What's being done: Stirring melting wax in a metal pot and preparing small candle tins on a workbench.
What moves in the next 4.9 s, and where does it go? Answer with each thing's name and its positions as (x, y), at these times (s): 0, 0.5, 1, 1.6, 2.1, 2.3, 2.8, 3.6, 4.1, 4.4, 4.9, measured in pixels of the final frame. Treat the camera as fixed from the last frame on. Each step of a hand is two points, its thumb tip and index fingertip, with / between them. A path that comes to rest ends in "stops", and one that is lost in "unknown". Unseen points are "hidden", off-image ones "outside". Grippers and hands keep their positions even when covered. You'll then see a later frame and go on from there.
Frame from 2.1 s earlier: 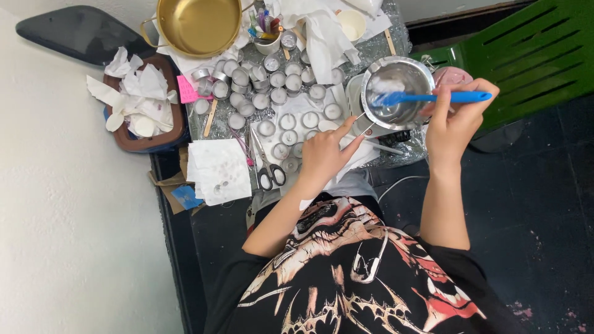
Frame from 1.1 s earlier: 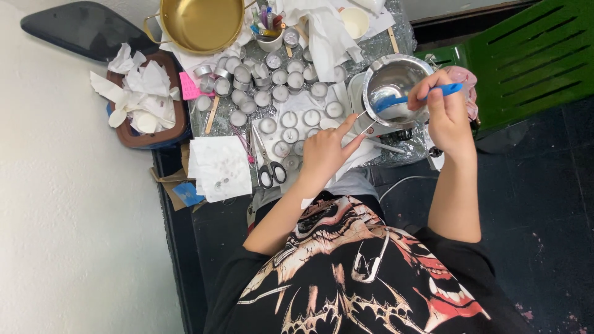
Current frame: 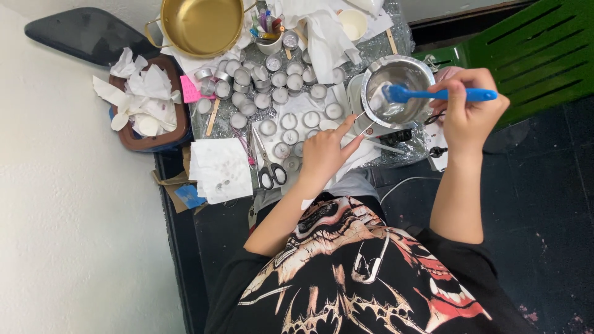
blue silicone spatula: (440, 95) (443, 98) (436, 89) (436, 85) (434, 84) (436, 91) (436, 86) (436, 82) (434, 79) (430, 89) (444, 80)
right hand: (454, 73)/(448, 81) (456, 69)/(452, 81) (456, 60)/(447, 75) (453, 55)/(447, 70) (453, 63)/(447, 74) (455, 59)/(447, 75) (450, 53)/(444, 74) (446, 49)/(443, 67) (448, 54)/(441, 70) (440, 58)/(434, 78) (463, 51)/(454, 67)

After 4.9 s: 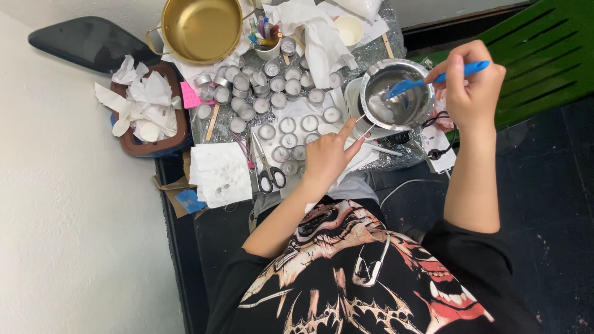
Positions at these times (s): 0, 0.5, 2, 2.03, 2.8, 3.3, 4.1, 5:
blue silicone spatula: (438, 79) (426, 84) (418, 75) (419, 74) (432, 84) (455, 78) (446, 81) (427, 65)
right hand: (456, 50)/(448, 66) (439, 54)/(433, 72) (416, 76)/(414, 66) (416, 72)/(416, 61) (467, 53)/(453, 67) (493, 61)/(482, 71) (454, 58)/(458, 65) (450, 55)/(450, 48)

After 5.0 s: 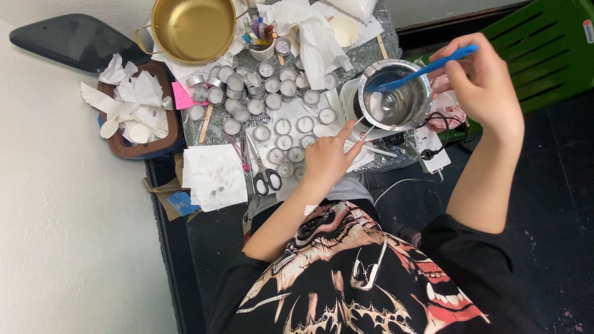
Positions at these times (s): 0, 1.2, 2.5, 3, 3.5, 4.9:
blue silicone spatula: (424, 71) (418, 76) (406, 75) (423, 62) (413, 98) (435, 85)
right hand: (447, 61)/(448, 54) (435, 56)/(439, 59) (413, 71)/(415, 60) (428, 53)/(432, 47) (412, 82)/(431, 79) (458, 62)/(456, 65)

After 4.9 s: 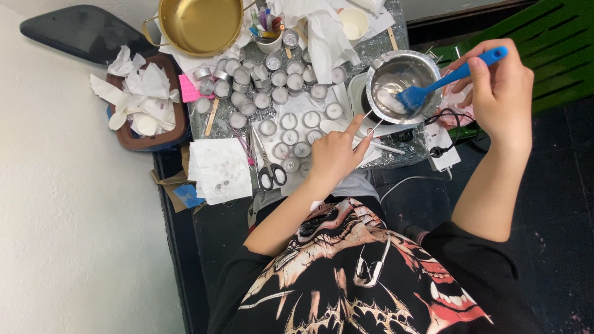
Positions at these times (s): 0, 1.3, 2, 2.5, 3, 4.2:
blue silicone spatula: (449, 79) (470, 75) (458, 116) (460, 112) (464, 106) (214, 167)
left hand: (369, 138)/(359, 114) (371, 138)/(360, 112) (378, 156)/(372, 134) (378, 159)/(384, 158) (375, 168)/(375, 158) (229, 178)/(229, 176)
right hand: (475, 56)/(472, 59) (510, 60)/(500, 68) (481, 134)/(487, 132) (506, 133)/(505, 130) (522, 131)/(503, 131) (270, 159)/(268, 153)

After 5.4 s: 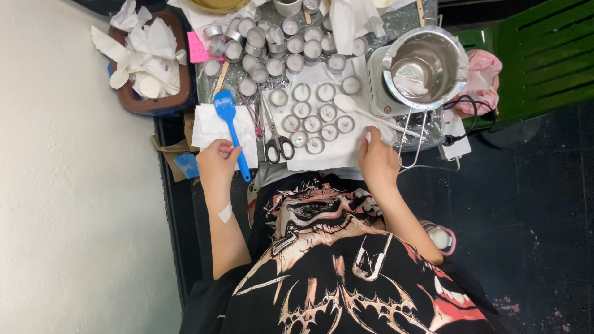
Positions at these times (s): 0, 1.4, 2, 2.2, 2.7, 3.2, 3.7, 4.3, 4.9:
long white plastic spoon: (376, 118) (376, 118) (376, 118) (376, 118) (381, 121) (374, 126) (423, 152) (521, 126) (458, 90)
left hand: (240, 146)/(231, 143) (332, 151)/(328, 141) (329, 150)/(325, 141) (328, 150)/(324, 141) (323, 150)/(318, 141) (346, 160)/(342, 149) (365, 172)/(365, 156) (362, 162)/(363, 149) (324, 152)/(324, 135)
right hand: (365, 140)/(370, 129) (428, 123)/(428, 126) (421, 124)/(434, 121) (417, 125)/(441, 121) (412, 144)/(421, 138) (404, 152)/(409, 153) (479, 168)/(468, 174) outside/(577, 159) (501, 95)/(487, 96)

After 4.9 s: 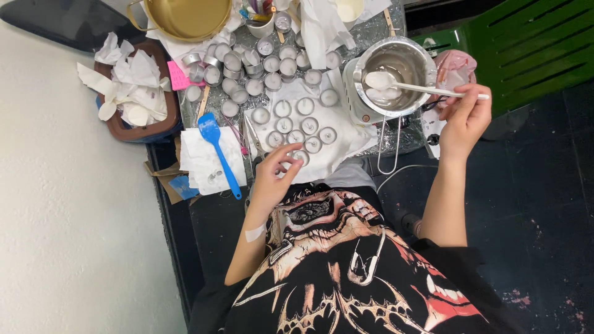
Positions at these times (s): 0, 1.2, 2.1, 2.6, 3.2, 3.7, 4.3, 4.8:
steel melting pot with wire handle: (395, 77) (395, 77) (395, 77) (395, 77) (396, 71) (343, 84) (293, 105) (237, 113)
long white plastic spoon: (427, 89) (368, 120) (361, 117) (451, 84) (442, 90) (386, 96) (345, 107) (354, 118)
left hand: (303, 164)/(303, 147) (246, 151)/(238, 137) (246, 152)/(238, 139) (257, 152)/(251, 140) (389, 130)/(401, 138) (341, 147)/(344, 160) (304, 165)/(309, 173) (257, 164)/(270, 173)
right hand: (473, 88)/(460, 91) (412, 119)/(403, 121) (396, 121)/(388, 119) (506, 93)/(490, 94) (489, 101)/(477, 100) (428, 102)/(420, 100) (397, 100)/(384, 103) (400, 113)/(389, 115)

